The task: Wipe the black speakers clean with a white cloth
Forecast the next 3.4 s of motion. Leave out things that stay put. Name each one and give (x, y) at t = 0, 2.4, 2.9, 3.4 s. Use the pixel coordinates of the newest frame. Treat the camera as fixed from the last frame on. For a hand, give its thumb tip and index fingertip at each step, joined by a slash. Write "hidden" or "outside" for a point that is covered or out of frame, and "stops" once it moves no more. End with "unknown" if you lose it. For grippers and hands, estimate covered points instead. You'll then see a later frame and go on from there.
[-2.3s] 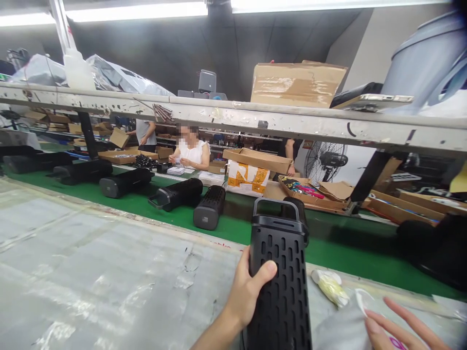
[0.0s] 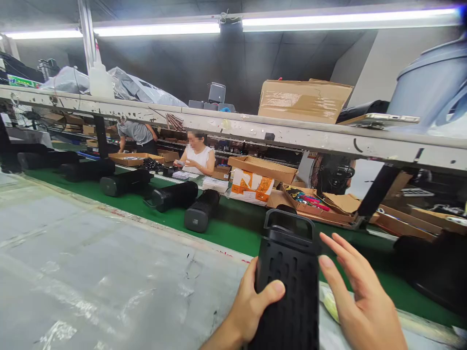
black speaker with handle: (289, 288) (345, 316) (322, 306) (293, 278)
left hand: (283, 284)/(278, 262) (315, 328)/(298, 275) (270, 273)/(286, 274) (271, 268)/(290, 281)
right hand: (319, 258)/(319, 235) (354, 300)/(313, 273) (340, 286)/(321, 287) (304, 281)/(292, 269)

